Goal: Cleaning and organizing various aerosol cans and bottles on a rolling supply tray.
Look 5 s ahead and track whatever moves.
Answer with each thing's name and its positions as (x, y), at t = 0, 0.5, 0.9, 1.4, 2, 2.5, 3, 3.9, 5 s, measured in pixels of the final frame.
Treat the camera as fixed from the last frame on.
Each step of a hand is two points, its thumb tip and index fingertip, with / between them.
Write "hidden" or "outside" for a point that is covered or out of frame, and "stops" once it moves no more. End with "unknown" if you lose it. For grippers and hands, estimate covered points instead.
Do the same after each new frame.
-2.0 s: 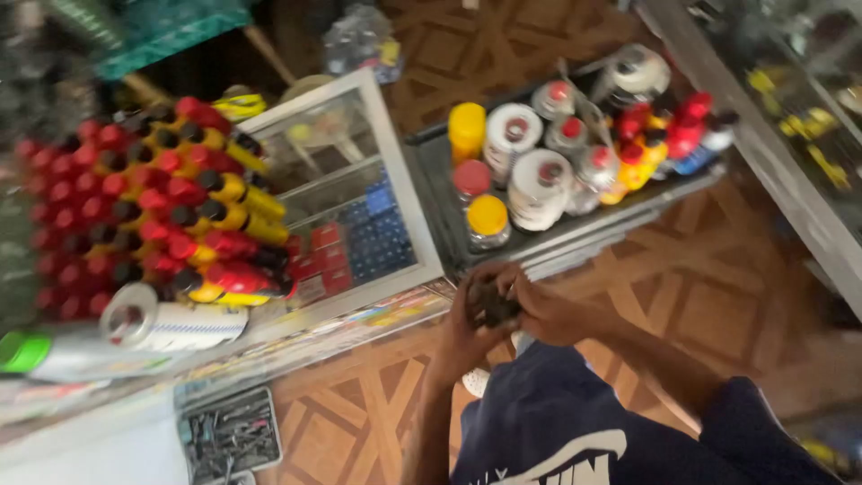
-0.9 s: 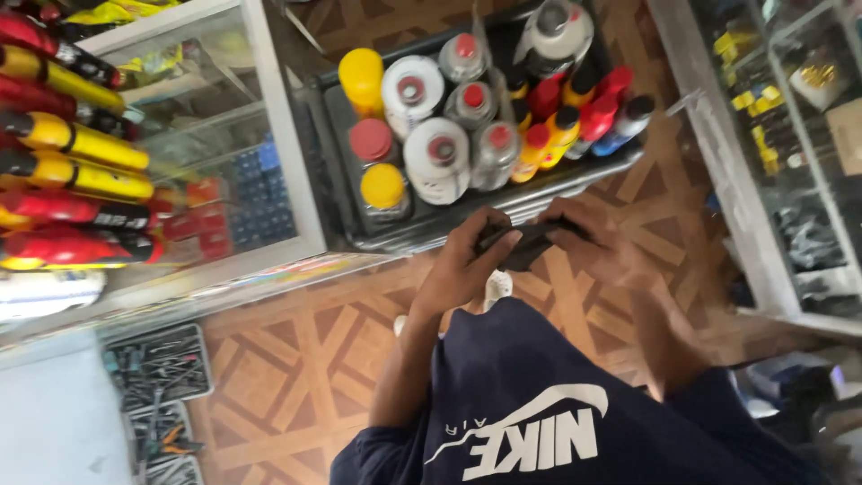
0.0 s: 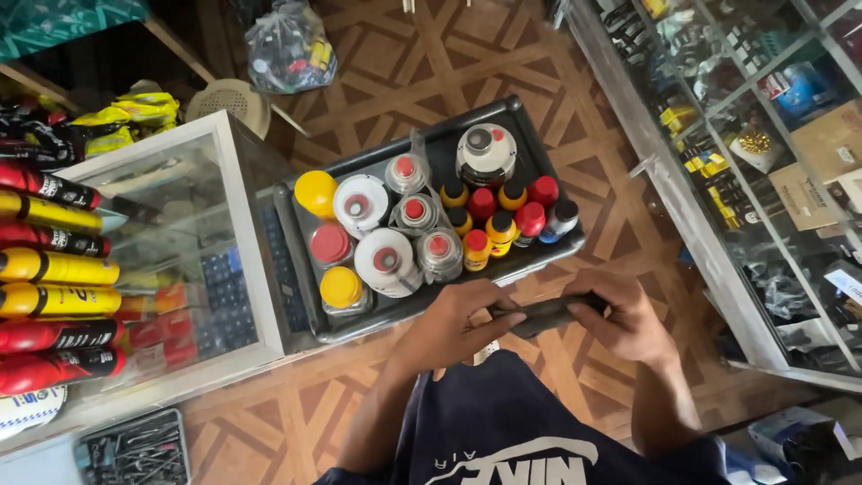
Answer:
dark grey cleaning cloth: (545, 314) (540, 292) (526, 283) (522, 308) (538, 318) (548, 321) (547, 341) (490, 354) (678, 234)
left hand: (517, 315)/(517, 318) (510, 282)/(512, 273) (526, 310)/(498, 254) (504, 304)/(501, 276) (540, 324)/(538, 302) (549, 333)/(542, 303) (530, 335)/(546, 307) (458, 357)/(474, 335) (564, 290)/(572, 272)
right hand: (570, 303)/(562, 292) (566, 301)/(563, 285) (557, 309)/(555, 299) (542, 324)/(530, 313) (558, 324)/(555, 333) (570, 320)/(577, 320) (558, 338)/(552, 312) (516, 363)/(509, 318) (709, 230)/(698, 219)

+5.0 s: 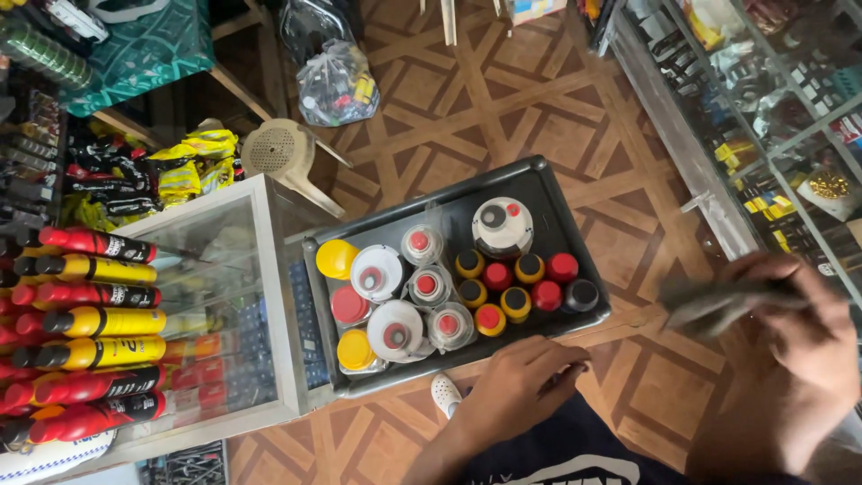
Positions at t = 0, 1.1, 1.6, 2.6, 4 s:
dark grey cleaning cloth: (721, 303) (635, 277) (636, 293) (595, 292) (636, 333)
grey bottle with black cap and blue label: (579, 296) (579, 296) (579, 296) hidden (613, 288)
left hand: (575, 374)/(585, 357) (586, 321)/(586, 288) (569, 314)/(576, 286) (565, 290)/(580, 271) (621, 322)/(622, 290)
right hand: (758, 301)/(745, 290) (646, 261)/(651, 271) (648, 276)/(641, 263) (576, 311)/(579, 275) (624, 360)/(664, 289)

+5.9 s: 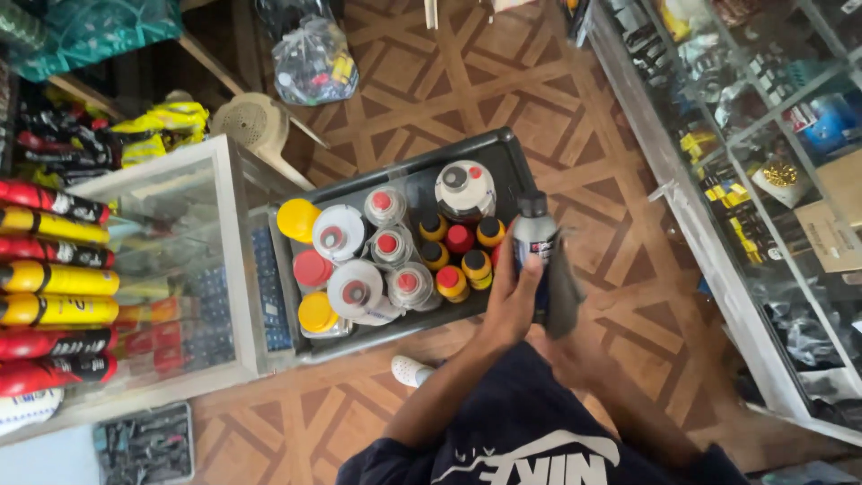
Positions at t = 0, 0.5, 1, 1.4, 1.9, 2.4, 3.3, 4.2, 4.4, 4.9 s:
dark grey cleaning cloth: (563, 290) (587, 261) (587, 263) (582, 263) (547, 288) (553, 310) (560, 305) (584, 303) (573, 320) (565, 277)
grey bottle with black cap and blue label: (533, 242) (557, 251) (553, 250) (553, 244) (527, 237) (528, 261) (521, 257) (554, 273) (533, 270) (530, 265)
left hand: (546, 251)/(527, 216) (549, 266)/(542, 227) (563, 273)/(545, 226) (557, 273)/(543, 229) (533, 257)/(519, 216) (540, 280)/(522, 238) (543, 273)/(511, 235) (577, 299)/(545, 239) (571, 288)/(533, 243) (545, 286)/(522, 232)
right hand: (544, 330)/(546, 311) (551, 319)/(547, 288) (547, 324)/(545, 287) (508, 362)/(511, 326) (503, 353)/(514, 345) (542, 319)/(535, 287) (543, 351)/(539, 314) (559, 310)/(551, 299) (557, 308)/(558, 307) (539, 327)/(547, 332)

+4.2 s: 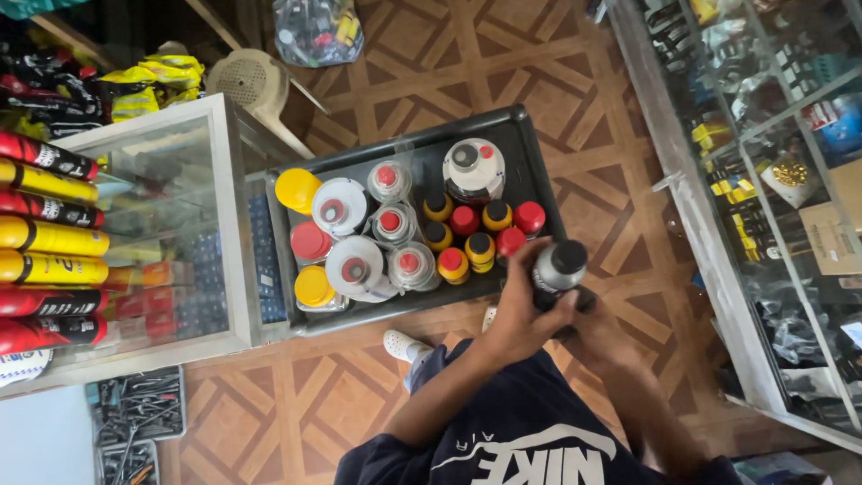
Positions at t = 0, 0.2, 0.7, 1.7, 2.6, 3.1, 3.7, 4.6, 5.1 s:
dark grey cleaning cloth: (582, 304) (570, 320) (565, 277) (599, 284) (643, 225) (592, 166) (559, 243) (516, 189) (542, 175)
grey bottle with black cap and blue label: (556, 273) (535, 269) (533, 263) (548, 288) (585, 232) (554, 188) (531, 256) (524, 245) (524, 245)
red bottle with red cap and black label: (529, 218) (529, 218) (529, 218) (529, 218) (529, 218) (529, 218) (529, 218) (510, 218) (524, 202)
left hand: (579, 302)/(550, 239) (573, 290)/(536, 241) (546, 287)/(526, 230) (570, 315)/(541, 262) (557, 321)/(543, 264) (514, 346)/(518, 312) (525, 352)/(530, 320) (520, 343)/(524, 315) (516, 341)/(518, 313)
right hand: (557, 310)/(549, 298) (555, 308)/(556, 307) (536, 326)/(544, 332) (571, 318)/(576, 294) (616, 247)/(629, 218) (566, 184)/(571, 162) (528, 264)/(552, 260) (501, 233)/(519, 218) (515, 209)/(543, 200)

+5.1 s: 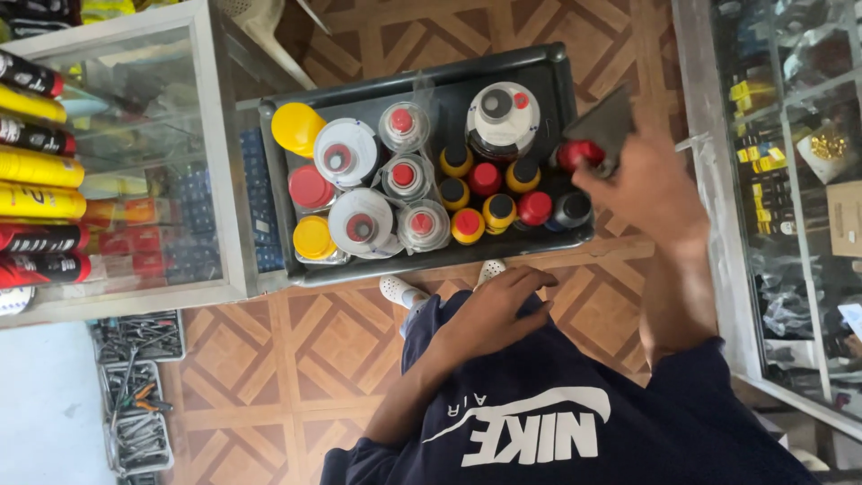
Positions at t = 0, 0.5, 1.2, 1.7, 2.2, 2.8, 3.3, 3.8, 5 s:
dark grey cleaning cloth: (605, 125) (617, 205) (629, 285) (595, 293) (520, 312) (412, 331) (411, 329) (456, 341) (538, 329)
red bottle with red cap and black label: (576, 156) (592, 200) (616, 267) (576, 273) (492, 265) (355, 291) (361, 300) (410, 304) (487, 338)
left hand: (549, 313)/(554, 283) (612, 315)/(612, 239) (627, 314)/(612, 237) (577, 314)/(563, 252) (495, 298)/(483, 244) (376, 334)/(361, 265) (367, 329)/(366, 266) (423, 339)/(407, 279) (498, 365)/(483, 310)

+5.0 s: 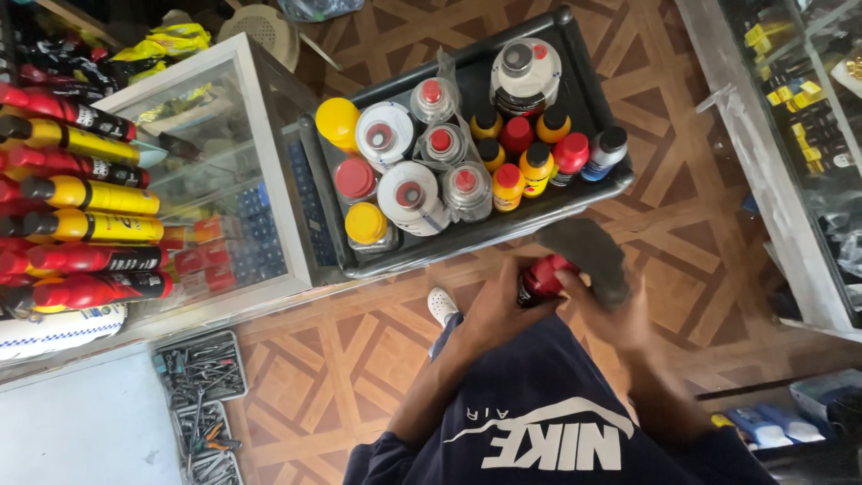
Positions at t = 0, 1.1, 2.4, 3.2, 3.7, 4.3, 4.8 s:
dark grey cleaning cloth: (590, 256) (612, 57) (585, 81) (565, 160) (591, 234) (568, 223) (549, 211)
red bottle with red cap and black label: (543, 279) (590, 90) (575, 109) stops
red bottle with red cap and black label: (568, 158) (568, 158) (568, 158) (556, 174) (556, 252) (541, 226) (523, 226)
left hand: (558, 307)/(531, 262) (541, 276)/(544, 253) (544, 276)/(551, 253) (549, 270)/(554, 254) (587, 258)/(565, 208) (550, 248)/(531, 210) (529, 243)/(516, 217)
right hand: (553, 273)/(570, 267) (602, 87)/(599, 79) (581, 112)/(584, 96) (575, 170)/(570, 137) (593, 251)/(585, 203) (537, 280)/(548, 223) (520, 302)/(525, 227)

